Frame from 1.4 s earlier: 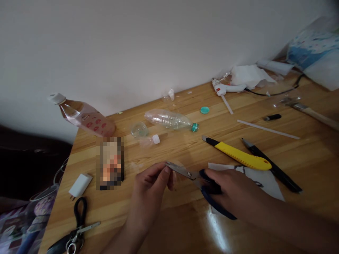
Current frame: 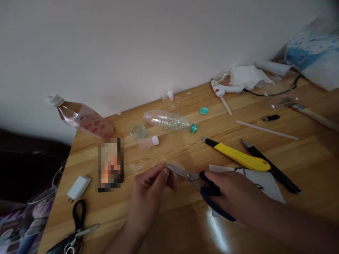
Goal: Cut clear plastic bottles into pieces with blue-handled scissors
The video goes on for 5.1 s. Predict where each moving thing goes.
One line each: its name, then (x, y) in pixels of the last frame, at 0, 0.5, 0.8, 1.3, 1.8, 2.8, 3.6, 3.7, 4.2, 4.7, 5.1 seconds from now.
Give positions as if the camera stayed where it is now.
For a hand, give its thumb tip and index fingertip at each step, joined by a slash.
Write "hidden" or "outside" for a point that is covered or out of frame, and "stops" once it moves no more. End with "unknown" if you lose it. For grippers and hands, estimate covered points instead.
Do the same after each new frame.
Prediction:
clear plastic bottle piece: (173, 178) (172, 177) (172, 177) (169, 173) (171, 171) (173, 168) (176, 172) (176, 171) (175, 170) (173, 170) (172, 169)
left hand: (169, 168)/(176, 184) (169, 167)/(175, 185) (169, 167)/(174, 179) (165, 170)/(163, 158) (162, 166)/(163, 164) (169, 170)/(170, 170) (171, 171)/(175, 174) (171, 169)/(174, 173) (170, 168)/(170, 170) (171, 168)/(168, 168) (170, 168)/(171, 166)
right hand: (205, 189)/(208, 191) (205, 188)/(208, 190) (207, 188)/(209, 190) (207, 186)/(209, 187) (207, 185)/(209, 186) (210, 186)/(208, 186) (212, 188)/(210, 186) (211, 188)/(209, 187) (207, 188)/(208, 189) stops

